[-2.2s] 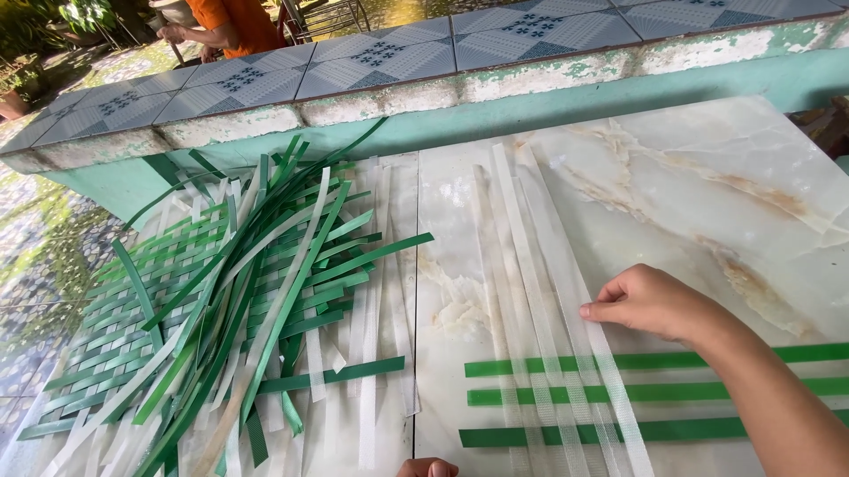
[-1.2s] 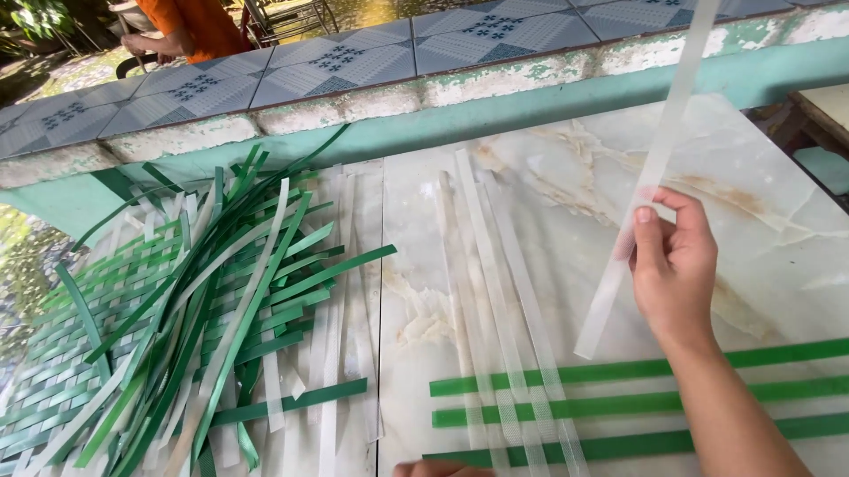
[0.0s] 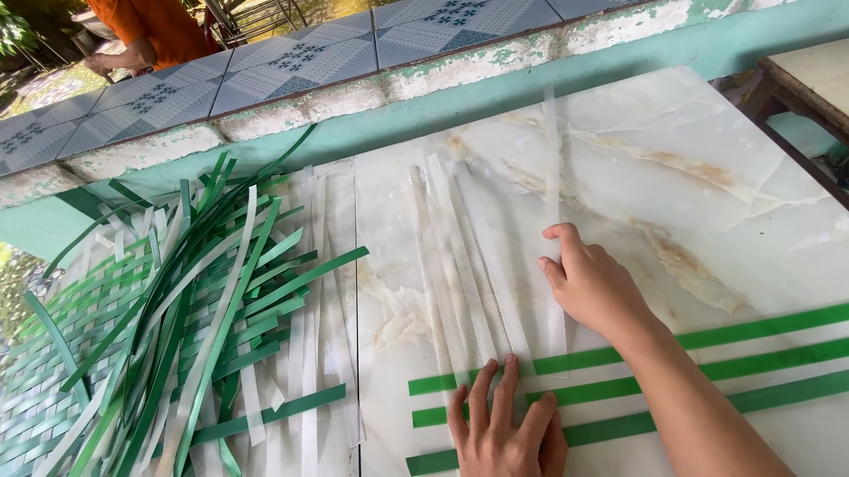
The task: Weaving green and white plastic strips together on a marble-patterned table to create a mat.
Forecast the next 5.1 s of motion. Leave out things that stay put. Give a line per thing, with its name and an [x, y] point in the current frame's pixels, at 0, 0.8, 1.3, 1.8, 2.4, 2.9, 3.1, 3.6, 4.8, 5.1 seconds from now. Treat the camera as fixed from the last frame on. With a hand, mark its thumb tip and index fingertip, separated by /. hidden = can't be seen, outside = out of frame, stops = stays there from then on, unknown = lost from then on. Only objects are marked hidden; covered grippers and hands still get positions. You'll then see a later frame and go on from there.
translucent white plastic strip: [554, 238] [534, 272] [547, 248] [510, 299] [510, 299] [510, 299] [510, 299] [510, 299] [502, 265] [502, 266]
bunch of white plastic strips: [464, 298] [464, 298] [464, 298] [464, 298] [464, 298] [464, 298] [464, 298] [464, 298] [460, 265] [456, 268]
green plastic strip: [613, 354] [613, 354] [613, 354] [613, 354] [613, 354] [613, 354] [613, 354] [613, 354] [615, 307] [608, 305]
bright green plastic strip: [624, 387] [624, 387] [624, 387] [624, 387] [624, 387] [624, 387] [624, 387] [624, 387] [594, 334] [585, 331]
dark green plastic strip: [637, 424] [637, 424] [637, 424] [637, 424] [637, 424] [637, 424] [637, 424] [637, 424] [609, 359] [607, 358]
left hand: [543, 405]/[549, 411] [546, 410]/[550, 409] [583, 437]/[547, 406] [579, 437]/[546, 403] [577, 438]/[551, 405] [579, 433]/[553, 407] [580, 422]/[552, 411] [570, 418]/[546, 399] [557, 365]/[517, 296] [531, 415]/[495, 314]
right hand: [548, 260]/[552, 243] [531, 288]/[543, 266] [554, 292]/[555, 312] [569, 392]/[560, 342] [577, 404]/[558, 356] [598, 451]/[563, 395] [585, 435]/[565, 411] [567, 432]/[552, 394] [562, 351]/[553, 293] [571, 382]/[557, 312]

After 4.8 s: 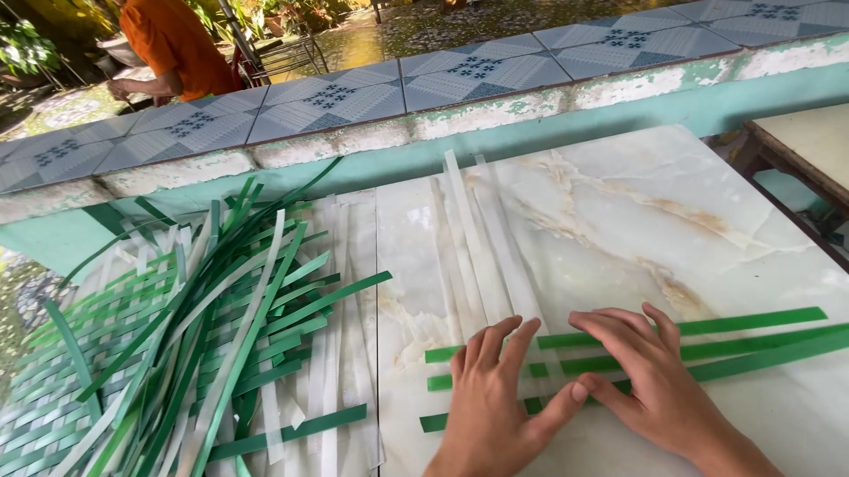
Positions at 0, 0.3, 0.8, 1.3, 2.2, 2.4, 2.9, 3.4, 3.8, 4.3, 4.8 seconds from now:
translucent white plastic strip: [528, 291] [526, 293] [526, 290] [518, 288] [483, 299] stops
bunch of white plastic strips: [486, 291] [482, 294] [485, 293] [477, 292] [438, 313] stops
green plastic strip: [637, 331] [626, 329] [628, 331] [616, 329] [580, 326] stops
bright green plastic strip: [608, 363] [599, 360] [656, 354] [644, 347] [629, 341] stops
dark green plastic strip: [624, 387] [621, 386] [670, 380] [665, 379] [577, 382] stops
left hand: [582, 386]/[540, 322] [555, 436]/[517, 339] [562, 435]/[513, 333] [539, 421]/[502, 327] [515, 403]/[497, 339] [513, 404]/[494, 341] [510, 402]/[493, 344] [511, 401]/[494, 349] [511, 408]/[486, 340] [432, 423]/[425, 324] [435, 423]/[433, 336]
right hand: [580, 377]/[569, 322] [589, 407]/[575, 339] [566, 422]/[545, 359] [557, 405]/[536, 355] [537, 396]/[513, 350] [537, 392]/[522, 351] [549, 382]/[533, 324] [547, 380]/[535, 333] [546, 384]/[533, 328] [558, 399]/[527, 312] [554, 397]/[513, 303]

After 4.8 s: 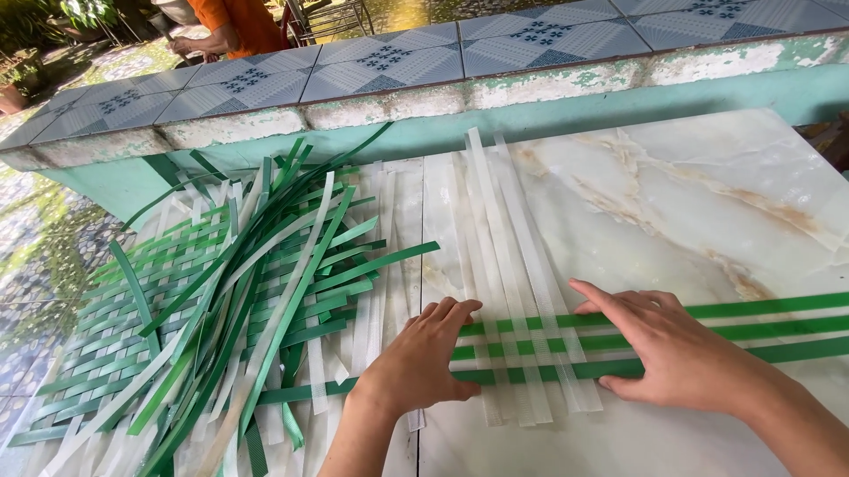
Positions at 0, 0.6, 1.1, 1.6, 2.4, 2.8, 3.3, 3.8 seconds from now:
green plastic strip: [690, 311] [607, 333] [599, 338] [595, 341] [612, 345] [610, 344] [606, 345] [590, 341]
bright green plastic strip: [617, 342] [619, 351] [613, 359] [617, 358] [628, 360] stops
dark green plastic strip: [630, 367] [628, 363] [632, 360] [637, 384] [641, 385] [642, 381] [639, 375] [638, 392]
left hand: [478, 395]/[481, 309] [488, 413]/[481, 307] outside/[490, 326] [483, 442]/[482, 328] [474, 402]/[476, 330] [472, 400]/[475, 342] [473, 401]/[476, 343] [472, 402]/[475, 334]
right hand: [603, 384]/[568, 284] [608, 385]/[570, 299] [605, 400]/[576, 306] [606, 413]/[580, 310] [607, 404]/[582, 310] [605, 401]/[578, 312] [605, 397]/[579, 315] [604, 410]/[565, 312]

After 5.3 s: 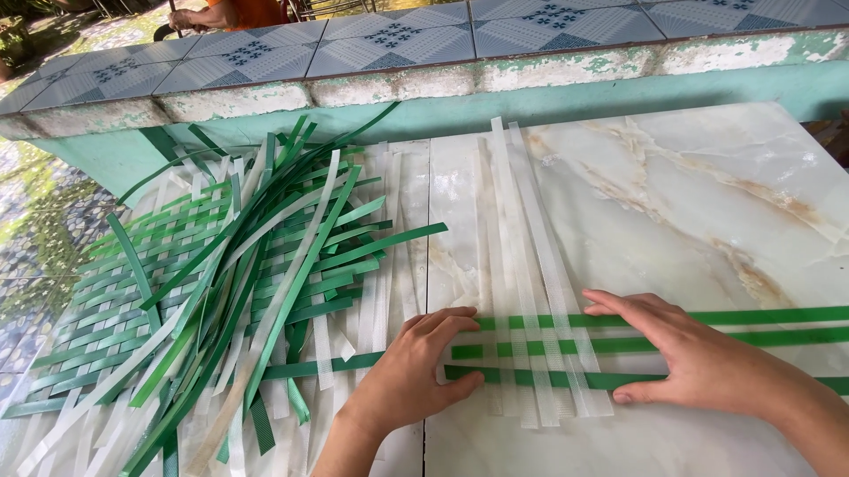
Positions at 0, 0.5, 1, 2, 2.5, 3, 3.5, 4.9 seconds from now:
green plastic strip: [624, 319] [620, 321] [621, 319] [613, 322] [673, 310] stops
bright green plastic strip: [637, 344] [635, 345] [637, 344] [632, 346] [666, 335] stops
dark green plastic strip: [650, 379] [649, 376] [650, 375] [646, 379] [686, 377] stops
left hand: [479, 379]/[478, 333] [487, 392]/[480, 328] [486, 386]/[481, 326] [492, 406]/[484, 323] [515, 395]/[520, 357] [519, 397]/[519, 361] [520, 409]/[518, 364] [523, 421]/[515, 346]
right hand: [615, 400]/[581, 295] [615, 399]/[581, 301] [616, 392]/[582, 296] [621, 404]/[581, 305] [558, 408]/[543, 329] [545, 409]/[537, 335] [543, 412]/[537, 336] [539, 425]/[541, 326]

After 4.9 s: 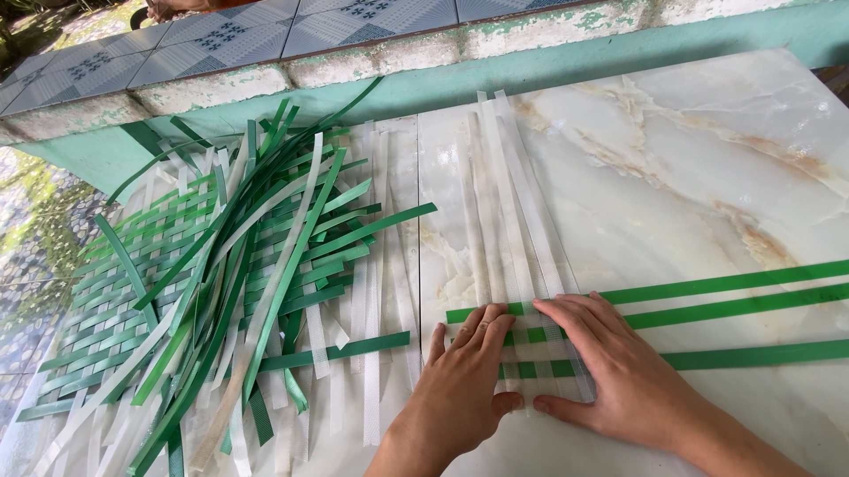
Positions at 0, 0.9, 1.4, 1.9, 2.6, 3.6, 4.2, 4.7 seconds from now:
dark green plastic strip: [677, 362] [677, 362] [677, 362] [677, 362] [677, 362] [661, 376] stops
left hand: [520, 401]/[510, 326] [524, 409]/[513, 333] [499, 381]/[509, 344] [498, 373]/[509, 347] [498, 376]/[508, 348] [502, 377]/[507, 317] [508, 378]/[506, 325] [561, 391]/[555, 346]
right hand: [536, 404]/[535, 305] [532, 404]/[533, 304] [564, 381]/[536, 310] [558, 373]/[536, 304] [622, 373]/[576, 279] [617, 394]/[574, 286] [619, 403]/[582, 281] [624, 383]/[582, 276]

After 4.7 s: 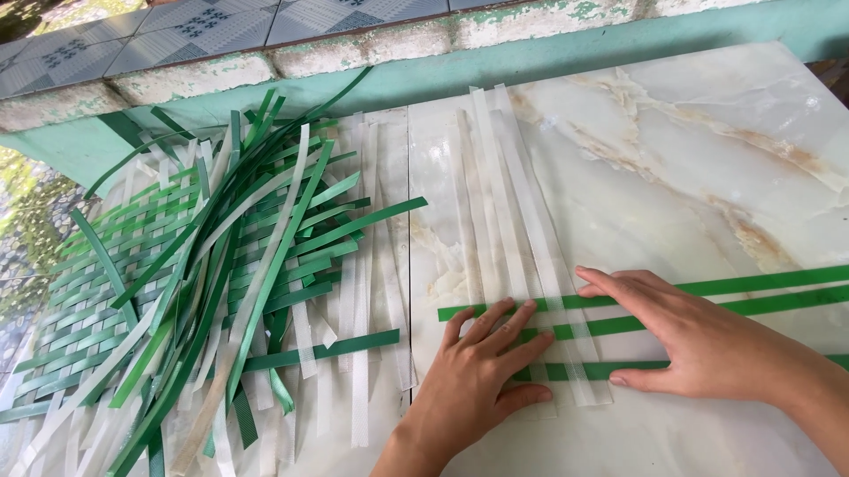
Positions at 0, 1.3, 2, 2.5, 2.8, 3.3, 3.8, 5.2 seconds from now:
left hand: [552, 389]/[547, 342] [519, 352]/[531, 310] [475, 397]/[469, 283] [478, 396]/[469, 283] [479, 396]/[471, 285] [479, 400]/[466, 291] [481, 411]/[472, 299] [409, 334]/[434, 305]
right hand: [616, 380]/[574, 271] [611, 384]/[577, 279] [613, 384]/[572, 276] [611, 379]/[573, 272] [614, 382]/[572, 276] [618, 388]/[585, 278] [620, 396]/[586, 284] [661, 388]/[675, 331]

